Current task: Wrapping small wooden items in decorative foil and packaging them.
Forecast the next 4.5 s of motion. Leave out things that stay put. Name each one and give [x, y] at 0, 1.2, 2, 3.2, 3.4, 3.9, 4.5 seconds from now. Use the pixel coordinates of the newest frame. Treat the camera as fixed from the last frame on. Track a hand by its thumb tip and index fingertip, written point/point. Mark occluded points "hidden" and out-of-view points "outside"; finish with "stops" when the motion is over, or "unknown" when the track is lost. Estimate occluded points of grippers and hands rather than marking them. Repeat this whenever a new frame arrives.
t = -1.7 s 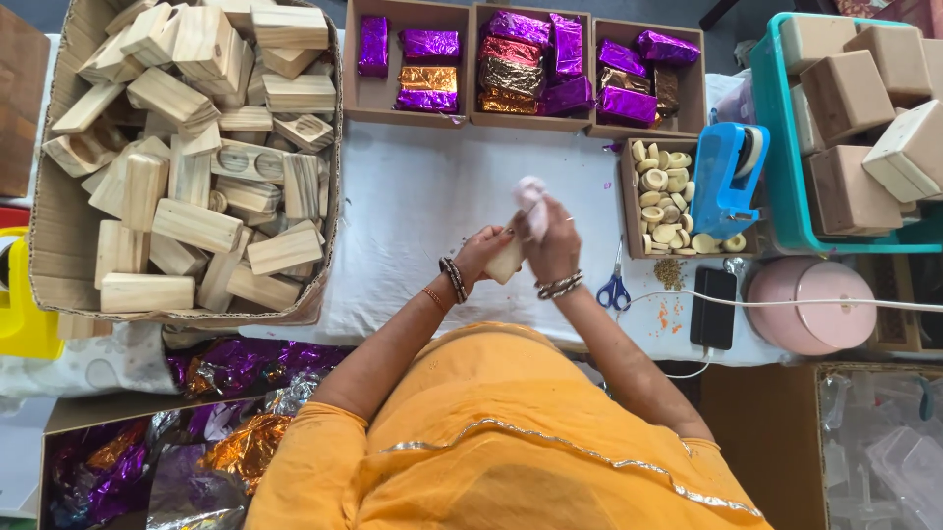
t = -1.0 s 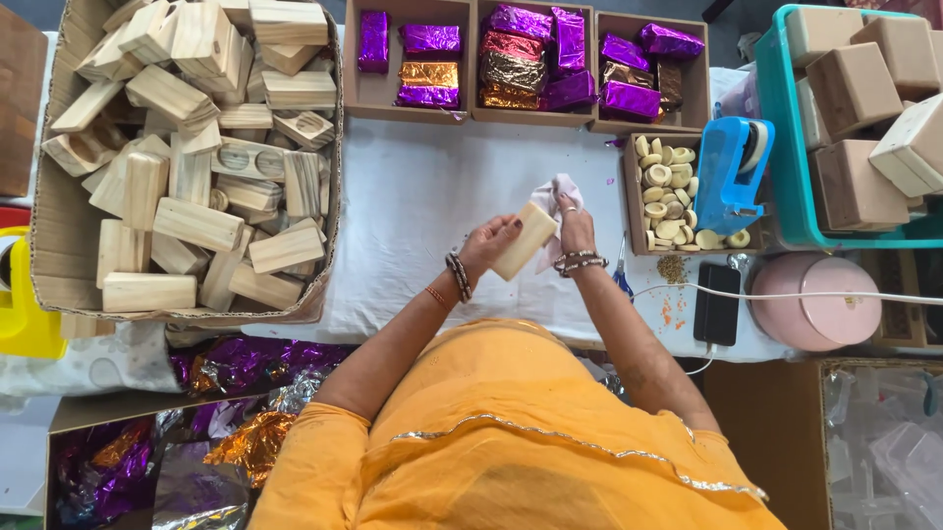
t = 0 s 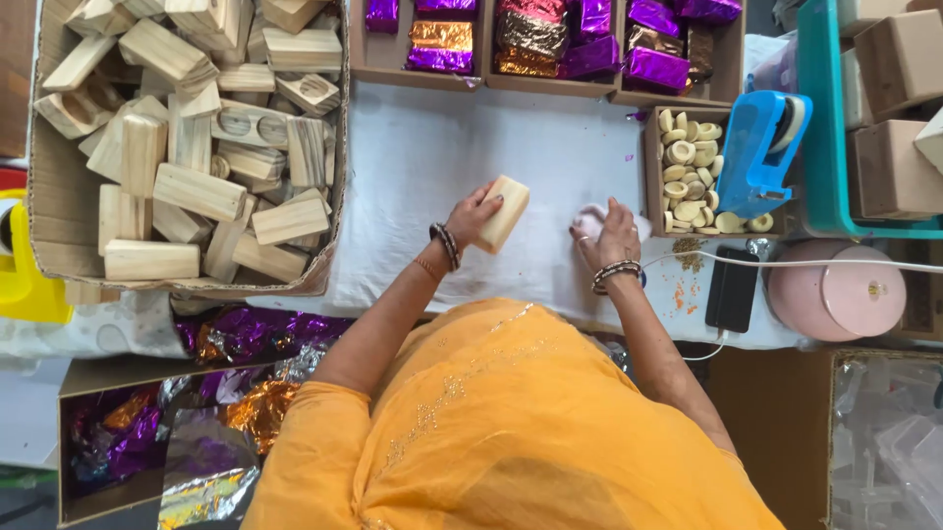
pale pink wiping cloth: [601, 224] [603, 245] stops
left hand: [502, 200]/[503, 185] [505, 191]/[522, 193] [494, 201]/[517, 208] [507, 198]/[507, 194] [517, 226]/[495, 201] [485, 231]/[500, 206] [487, 222]/[502, 197]
right hand: [571, 229]/[610, 196] [517, 221]/[535, 191] [552, 203]/[564, 168] [518, 220]/[515, 221] [521, 226]/[517, 224] [558, 265]/[568, 229] [558, 268]/[569, 235]

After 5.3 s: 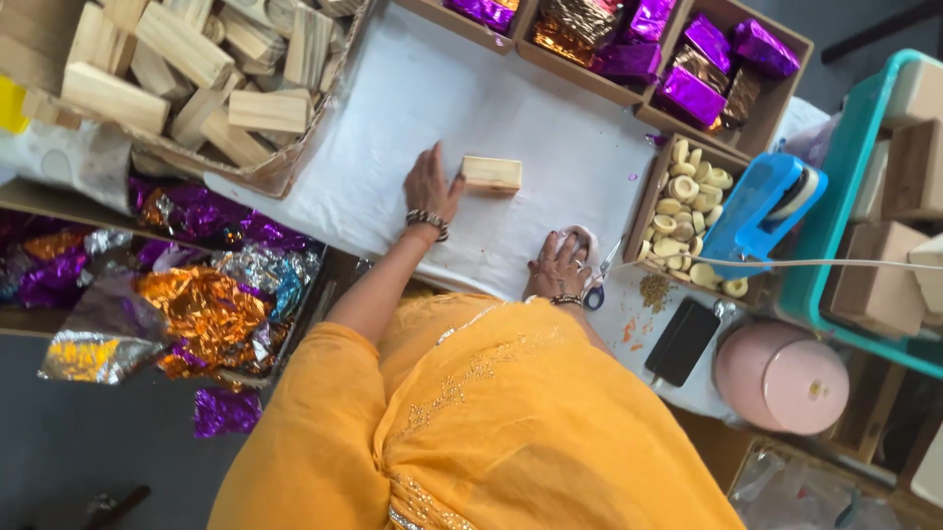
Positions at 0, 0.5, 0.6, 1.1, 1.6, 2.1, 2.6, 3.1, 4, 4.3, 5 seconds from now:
bronze and silver foil sheet: [106, 333] [106, 333] [106, 333] [106, 333] [106, 333] [158, 322] [32, 296] [384, 195] [498, 202] [420, 160] [393, 179]
left hand: [465, 183]/[444, 144] [447, 214]/[430, 176] [448, 214]/[431, 176] [439, 234]/[433, 204] [235, 299]/[229, 295] [170, 338]/[154, 355] [110, 293]/[109, 306] [420, 227]/[416, 213] [515, 212]/[506, 208] [451, 168]/[442, 162] [433, 204]/[433, 182]
right hand: [533, 263]/[556, 234] [540, 264]/[564, 233] [542, 263]/[565, 233] [552, 263]/[574, 233] [572, 248]/[579, 235] [575, 271]/[590, 234] [558, 268]/[577, 239] [547, 276]/[569, 248] [529, 277]/[551, 248] [533, 277]/[554, 249] [530, 285]/[550, 256]

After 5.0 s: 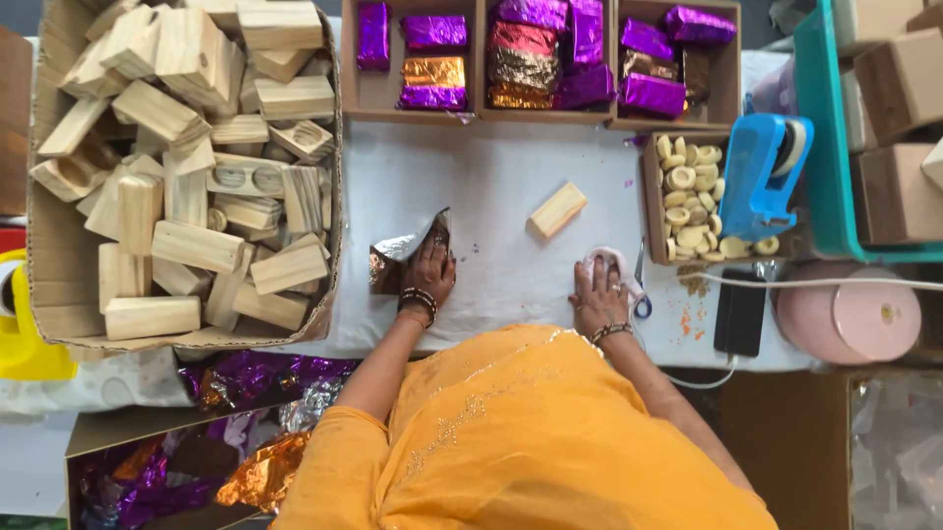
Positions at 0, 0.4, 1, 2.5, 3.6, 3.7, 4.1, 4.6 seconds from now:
small wooden box with swivel lid: [557, 209] [557, 209] [605, 201] stops
bronze and silver foil sheet: [408, 253] [408, 259] [402, 248] [500, 250] [495, 245] [497, 246] [486, 238] [457, 230]
left hand: [453, 261]/[444, 241] [453, 262]/[444, 242] [447, 259]/[443, 245] [487, 254]/[488, 237] [463, 246]/[436, 217] [468, 254]/[432, 229] [458, 239]/[454, 215] [501, 232]/[511, 228]
right hand: [571, 298]/[579, 264] [547, 260]/[559, 230] [588, 241]/[573, 225] [524, 296]/[520, 249] [517, 296]/[506, 262] [517, 297]/[507, 262] [515, 291]/[512, 269] [528, 248]/[524, 233]

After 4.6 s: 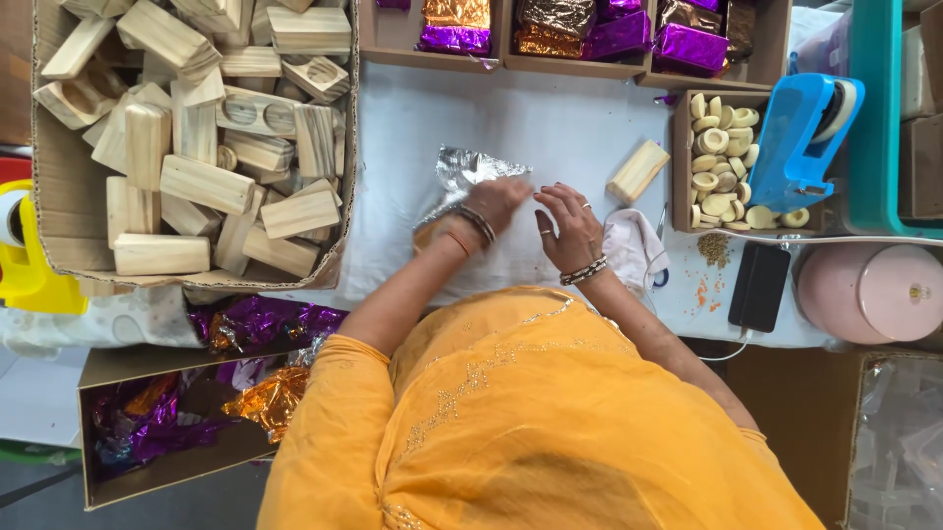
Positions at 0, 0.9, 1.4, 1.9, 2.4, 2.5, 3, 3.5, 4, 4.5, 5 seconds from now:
bronze and silver foil sheet: [469, 188] [477, 208] [487, 193] [508, 213] stops
left hand: [515, 193]/[525, 190] [496, 251]/[515, 241] [481, 228]/[495, 220] [494, 249]/[498, 229] [503, 233]/[510, 207] [503, 238]/[508, 204] stops
right hand: [541, 212]/[538, 195] [546, 236]/[537, 203] [559, 237]/[553, 210] [530, 244]/[521, 215] [522, 254]/[515, 218] [524, 253]/[520, 218] [540, 239]/[539, 211] [578, 199]/[582, 181] [594, 207]/[607, 180] [608, 188]/[626, 164] [621, 202]/[649, 166]

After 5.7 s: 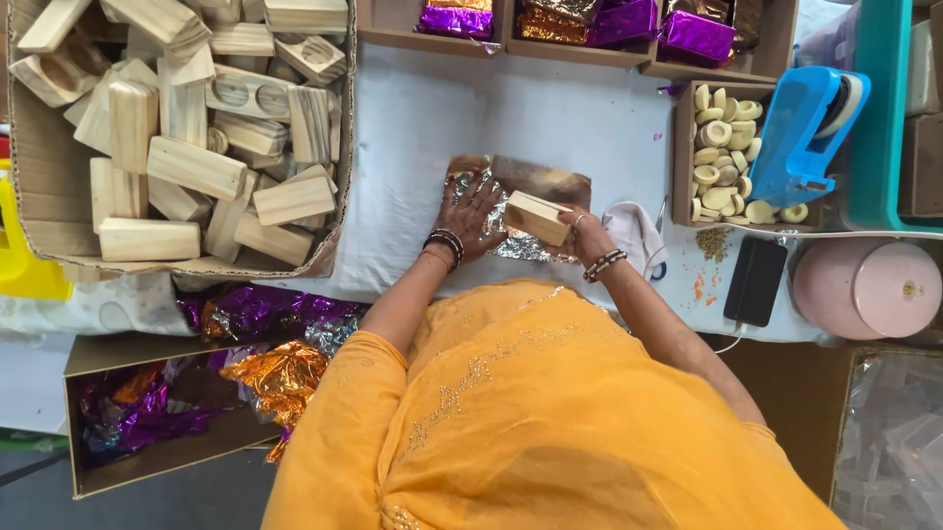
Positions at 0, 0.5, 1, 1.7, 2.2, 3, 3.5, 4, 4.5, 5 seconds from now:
small wooden box with swivel lid: [539, 218] [535, 229] [536, 220] [518, 212] [520, 207] [523, 211] [523, 211] [523, 211] [521, 212] [534, 199]
left hand: [504, 236]/[500, 187] [503, 234]/[500, 190] [503, 235]/[500, 189] [511, 248]/[497, 183] [512, 250]/[497, 184] [509, 237]/[499, 184] [468, 195]/[423, 164] [470, 199]/[437, 163] [473, 182]/[463, 186] [539, 157]/[536, 158]
right hand: [561, 215]/[553, 204] [539, 241]/[546, 212] [541, 239]/[551, 208] [523, 184]/[525, 178] [514, 194]/[540, 164] [551, 210]/[571, 184] [574, 217]/[597, 205] [577, 222]/[605, 206] [578, 222]/[586, 214] [550, 229]/[556, 226]

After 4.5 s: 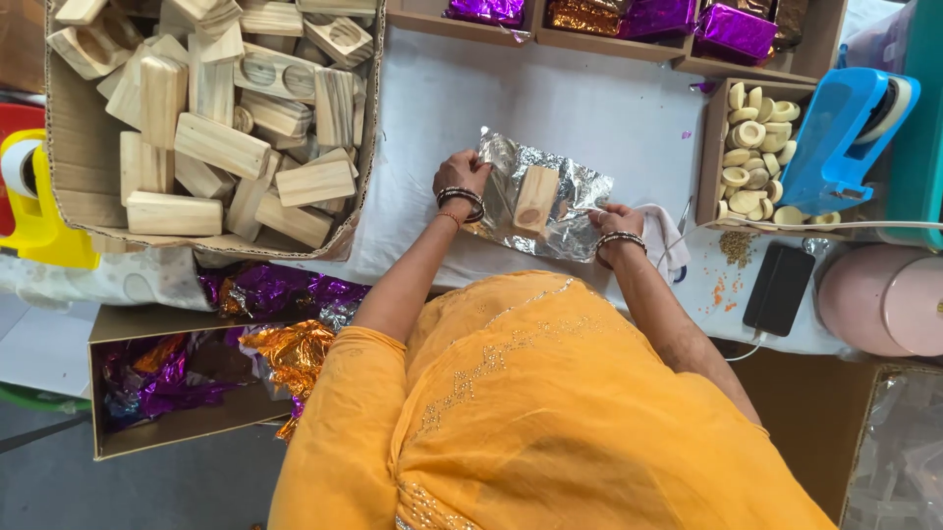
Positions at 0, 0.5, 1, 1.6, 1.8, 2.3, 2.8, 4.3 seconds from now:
small wooden box with swivel lid: [535, 199] [550, 185] [543, 191] [532, 191] [527, 199] [534, 195] hidden hidden
bronze and silver foil sheet: [536, 199] [546, 203] [544, 210] [533, 213] [531, 215] [532, 221] [535, 208] [539, 208]
left hand: [489, 165]/[478, 169] [558, 142]/[554, 143] [547, 191]/[538, 134] [522, 204]/[526, 148] [527, 207]/[523, 149] [521, 176]/[518, 174] [536, 225]/[533, 217] [535, 264]/[545, 217]
right hand: [593, 213]/[601, 205] [564, 217]/[570, 215] [567, 206]/[567, 168] [548, 206]/[533, 165] [549, 207]/[535, 163] [554, 207]/[557, 175] [555, 215]/[549, 183] [558, 273]/[551, 240]

